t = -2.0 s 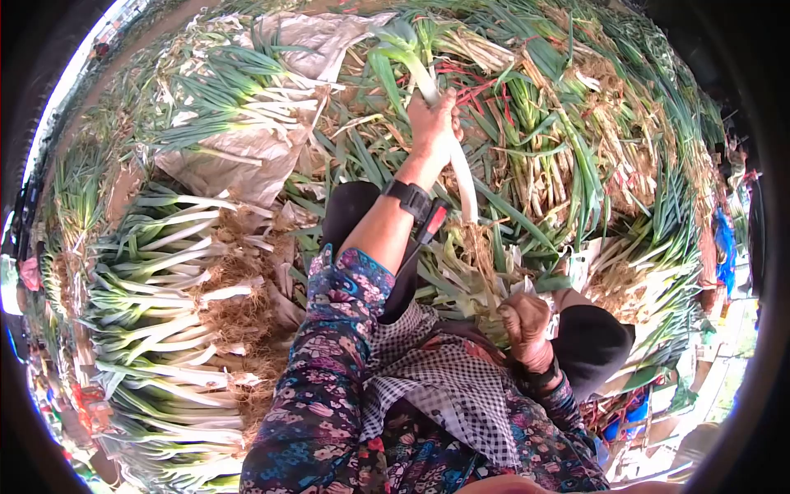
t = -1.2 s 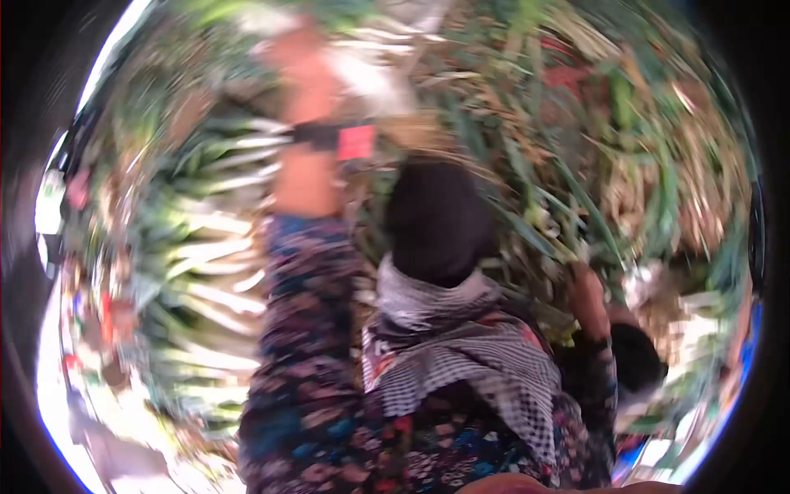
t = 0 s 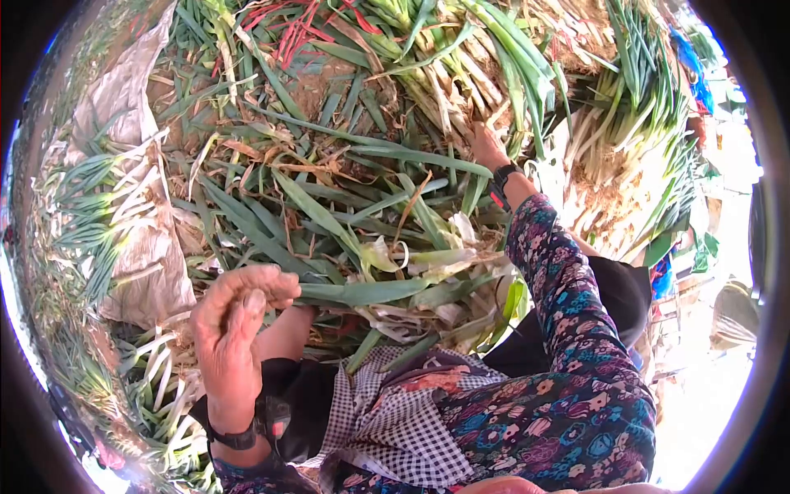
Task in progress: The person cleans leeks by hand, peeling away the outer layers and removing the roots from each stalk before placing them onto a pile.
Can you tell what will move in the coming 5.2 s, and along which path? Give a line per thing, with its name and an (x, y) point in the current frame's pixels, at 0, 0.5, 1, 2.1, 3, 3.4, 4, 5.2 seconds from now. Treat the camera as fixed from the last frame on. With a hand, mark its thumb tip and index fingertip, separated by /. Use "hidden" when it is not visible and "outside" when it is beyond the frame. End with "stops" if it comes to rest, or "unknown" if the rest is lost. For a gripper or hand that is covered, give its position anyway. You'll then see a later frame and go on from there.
leek with fanned green leaves: hidden (337, 157) (313, 286) (239, 346) (206, 305) (241, 362) (226, 362) (320, 208)
left hand: (254, 291)/(268, 270) (262, 333)/(274, 303) (265, 279)/(272, 259) (179, 348)/(144, 299) (122, 321)/(114, 269) (185, 348)/(141, 289) (181, 375)/(119, 323) (226, 247)/(230, 248)
right hand: (469, 135)/(472, 128) (382, 273)/(369, 275) (365, 378)/(368, 365) (253, 349)/(252, 325) (439, 274)/(434, 257) (374, 438)/(364, 413) (366, 414)/(368, 393) (395, 339)/(392, 306)

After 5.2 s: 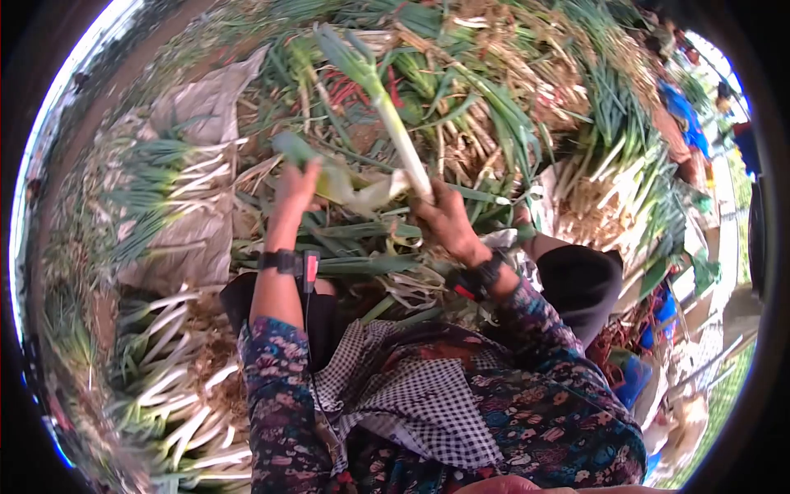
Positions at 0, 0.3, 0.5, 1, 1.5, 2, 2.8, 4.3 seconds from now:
leek with fanned green leaves: (389, 117) (375, 128) (367, 134) (350, 120) (296, 152) (281, 170) (283, 156) (253, 199)
left hand: (321, 157)/(312, 175) (352, 131)/(349, 119) (354, 133)/(348, 125) (441, 253)/(441, 251) (256, 115)/(263, 119) (216, 128)/(229, 133) (260, 120)/(276, 122) (201, 152)/(208, 141)
right hand: (413, 205)/(412, 195) (426, 242)/(431, 214) (433, 238)/(437, 206) (446, 213)/(446, 178) (401, 223)/(396, 183) (432, 287)/(416, 267) (351, 199)/(352, 191) (491, 301)/(491, 291)

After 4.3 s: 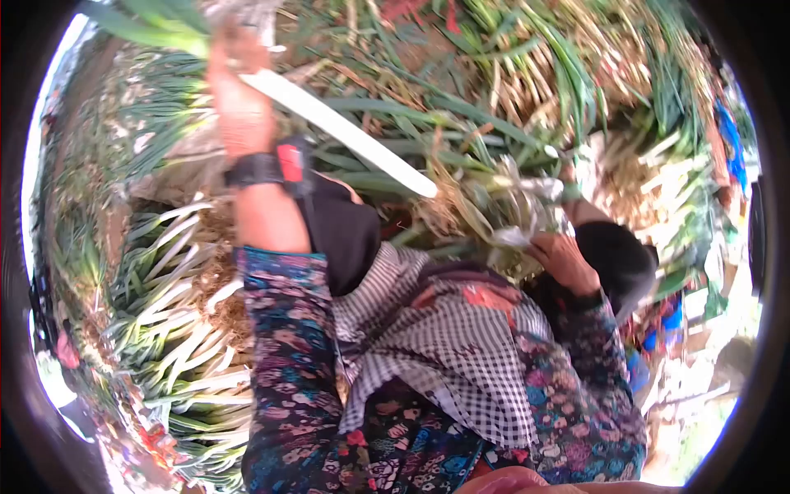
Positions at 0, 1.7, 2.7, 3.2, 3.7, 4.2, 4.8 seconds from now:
leek with fanned green leaves: (284, 93) (158, 283) hidden hidden hidden hidden hidden
thick leek with long green leaves: hidden hidden hidden (434, 84) (442, 75) (414, 38) (431, 48)
left hand: (227, 37)/(237, 27) (132, 295)/(120, 294) (417, 67)/(426, 66) (423, 74)/(430, 77) (401, 57)/(398, 53) (382, 22)/(369, 2) (375, 42)/(352, 40)
right hand: (529, 253)/(531, 242) (468, 182)/(462, 173) (505, 123)/(514, 118) (437, 154)/(437, 158) (467, 206)/(469, 204) (462, 196)/(480, 185) (463, 176)/(478, 158)

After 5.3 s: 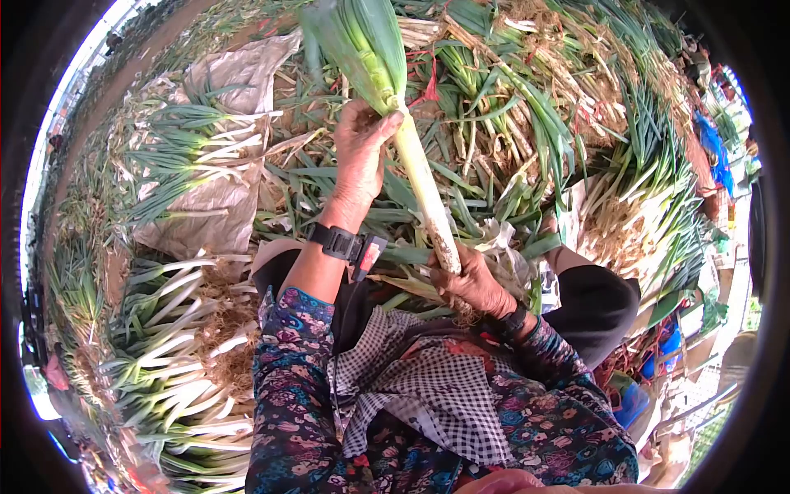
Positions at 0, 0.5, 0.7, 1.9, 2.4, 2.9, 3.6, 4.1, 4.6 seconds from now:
thick leek with long green leaves: (405, 136) (409, 131) (413, 133) (404, 122) (414, 121) (387, 125) (381, 149) (311, 140) (316, 139)
left hand: (396, 116)/(386, 101) (389, 108)/(382, 96) (389, 114)/(386, 106) (402, 109)/(395, 89) (395, 117)/(395, 104) (321, 83)/(353, 86) (354, 80)/(386, 92) (259, 79)/(290, 88) (257, 84)/(265, 80)
right hand: (436, 276)/(432, 265) (445, 257)/(452, 240) (435, 277)/(436, 268) (427, 242)/(427, 229) (432, 231)/(445, 223) (419, 245)/(417, 210) (417, 273)/(420, 244) (509, 311)/(502, 299) (387, 194)/(385, 177)

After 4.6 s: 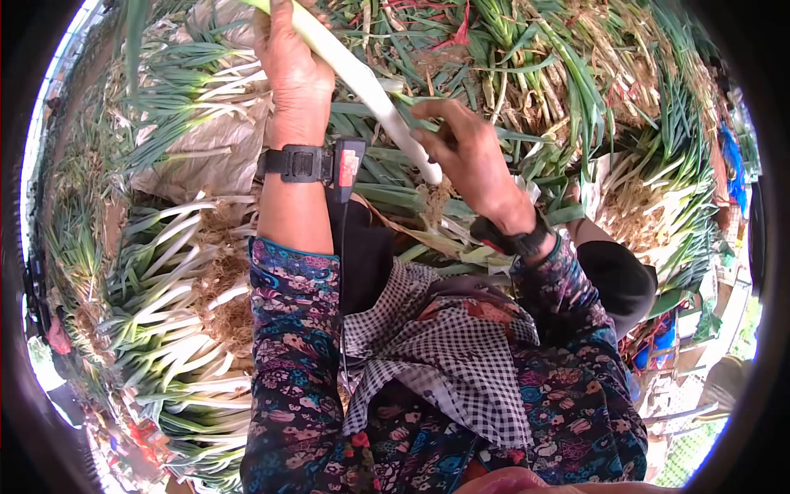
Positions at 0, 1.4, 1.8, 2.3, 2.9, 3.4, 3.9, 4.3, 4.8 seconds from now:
thick leek with long green leaves: (343, 64) (349, 77) (348, 74) (361, 75) (367, 78) (363, 88) (370, 76) (372, 81) (366, 82)
left hand: outside (242, 10)/outside (243, 10)/outside outside outside outside/(307, 7) (293, 4)/(312, 3) (304, 1)/(318, 2) (306, 5)/(312, 13)
right hand: (427, 136)/(426, 115) (452, 122)/(444, 135) (480, 169)/(486, 158) (434, 180)/(448, 156) (436, 188)/(450, 176) (465, 191)/(475, 195) (431, 148)/(442, 129) (426, 155)/(439, 140) (434, 177)/(440, 172)

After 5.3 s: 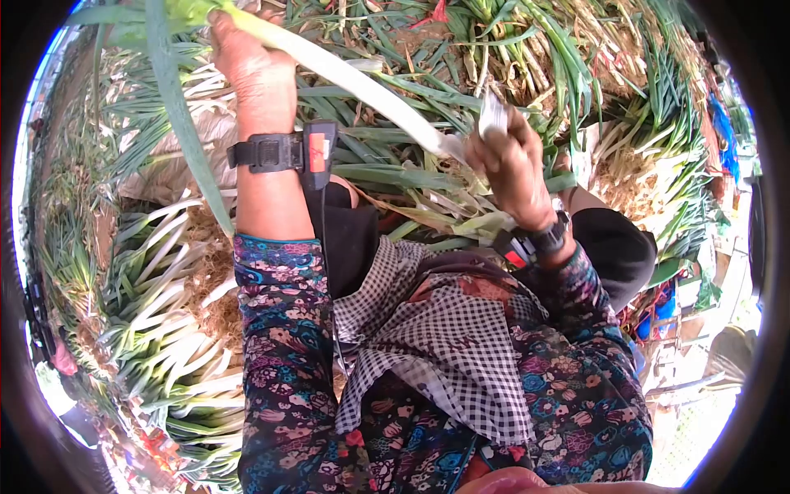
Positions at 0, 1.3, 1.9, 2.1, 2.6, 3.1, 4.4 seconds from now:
thick leek with long green leaves: (315, 59) (281, 41) (450, 63) (450, 99) (457, 233) (453, 258) hidden
left hand: (208, 19)/(236, 10) (219, 27)/(240, 18) (471, 64)/(462, 45) (468, 105)/(470, 89) (425, 286)/(439, 229) (424, 301)/(440, 252) (266, 82)/(255, 64)
right hand: (489, 137)/(492, 136) (488, 191)/(483, 186) (454, 175)/(439, 168) (508, 134)/(492, 97) (599, 127)/(596, 110) (568, 146)/(566, 141) (494, 131)/(494, 129)

